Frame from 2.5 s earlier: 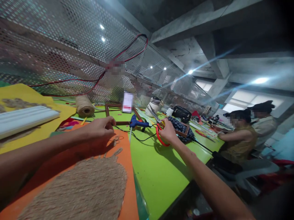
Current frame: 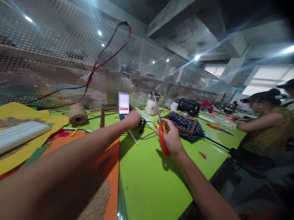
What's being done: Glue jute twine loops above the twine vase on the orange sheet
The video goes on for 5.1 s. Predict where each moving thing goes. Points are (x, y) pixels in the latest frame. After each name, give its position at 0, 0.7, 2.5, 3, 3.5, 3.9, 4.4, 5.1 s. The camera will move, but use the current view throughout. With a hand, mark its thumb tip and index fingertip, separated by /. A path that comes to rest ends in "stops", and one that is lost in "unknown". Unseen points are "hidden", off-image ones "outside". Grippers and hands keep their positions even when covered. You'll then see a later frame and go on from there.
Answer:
red and yellow handled scissors: (161, 129) (143, 155) (142, 165) stops
loose strand of jute twine: hidden (95, 147) (103, 147) stops
right hand: (153, 127)/(158, 121) (144, 159)/(136, 149) (148, 164)/(137, 161) (148, 165)/(136, 160) (145, 165)/(138, 160) (146, 163)/(139, 162) (146, 168)/(138, 160) (145, 161)/(139, 161)

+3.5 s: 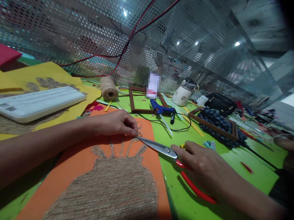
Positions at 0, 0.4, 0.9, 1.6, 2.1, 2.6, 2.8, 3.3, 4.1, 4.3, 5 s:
red and yellow handled scissors: (180, 159) (180, 160) (179, 159) (178, 158) (200, 169) (197, 168) stops
blue hot glue gun: (160, 109) (160, 109) (160, 109) (160, 109) (160, 109) (160, 109) (160, 109) (167, 102) (164, 130) (163, 131) (161, 128)
loose strand of jute twine: (139, 130) (138, 130) (139, 129) (138, 130) (135, 120) (122, 110) (118, 112) (116, 121) (120, 121) stops
left hand: (140, 135)/(135, 139) (137, 136)/(134, 137) (138, 136)/(135, 138) (136, 135)/(134, 137) (134, 126)/(129, 126) (117, 115)/(120, 112) (118, 119)/(117, 116) (114, 122)/(113, 118) (122, 144)/(127, 147) stops
right hand: (184, 161)/(173, 152) (186, 159)/(176, 155) (184, 163)/(174, 152) (184, 156)/(176, 154) (200, 171)/(191, 156) (186, 135)/(180, 131) (172, 112)/(166, 105) (168, 106)/(164, 102) (165, 134)/(161, 136) (165, 135)/(160, 136) (163, 131)/(162, 136)

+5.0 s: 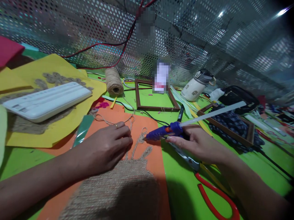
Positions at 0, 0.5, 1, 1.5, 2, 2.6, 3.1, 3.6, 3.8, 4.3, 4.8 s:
blue hot glue gun: (167, 131) (167, 130) (168, 129) (167, 128) (166, 132) (171, 126) (212, 95) (179, 107) (174, 109) (172, 111) (177, 117)
loose strand of jute twine: (125, 121) (125, 121) (125, 121) (125, 121) (125, 121) (125, 121) (125, 121) (125, 121) (125, 121) (128, 122) (120, 116)
left hand: (127, 145)/(132, 148) (128, 145)/(130, 150) (128, 145)/(131, 149) (129, 145)/(131, 149) (128, 146)/(131, 149) (128, 145)/(132, 149) (126, 145)/(131, 148) (125, 142)/(128, 147) (124, 143)/(128, 148) (125, 139)/(126, 140) (116, 119)/(115, 118)
right hand: (169, 138)/(167, 140) (169, 137)/(177, 145) (169, 136)/(178, 144) (169, 135)/(175, 142) (169, 138)/(175, 145) (171, 132)/(174, 136) (209, 101)/(199, 107) (182, 112)/(178, 100) (178, 115)/(175, 103) (177, 117)/(174, 105) (181, 114)/(184, 118)

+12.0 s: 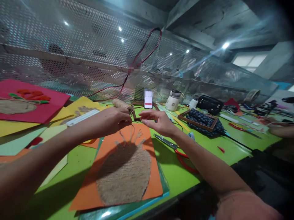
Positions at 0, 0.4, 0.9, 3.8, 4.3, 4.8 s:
loose strand of jute twine: (132, 124) (140, 131) (142, 133) (138, 132) stops
left hand: (129, 124)/(128, 128) (133, 129)/(134, 133) (138, 127)/(137, 132) unknown
right hand: (141, 122)/(137, 119) (145, 126)/(143, 129) (142, 134)/(142, 135) (140, 135)/(140, 137) (139, 131)/(142, 135) (141, 130)/(143, 131)

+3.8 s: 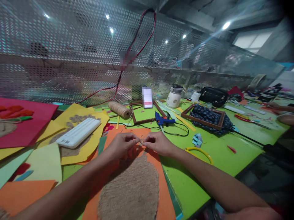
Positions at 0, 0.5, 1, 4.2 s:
right hand: (143, 144)/(143, 147) (141, 142)/(145, 145) (144, 140)/(146, 140) (143, 142)/(144, 146)

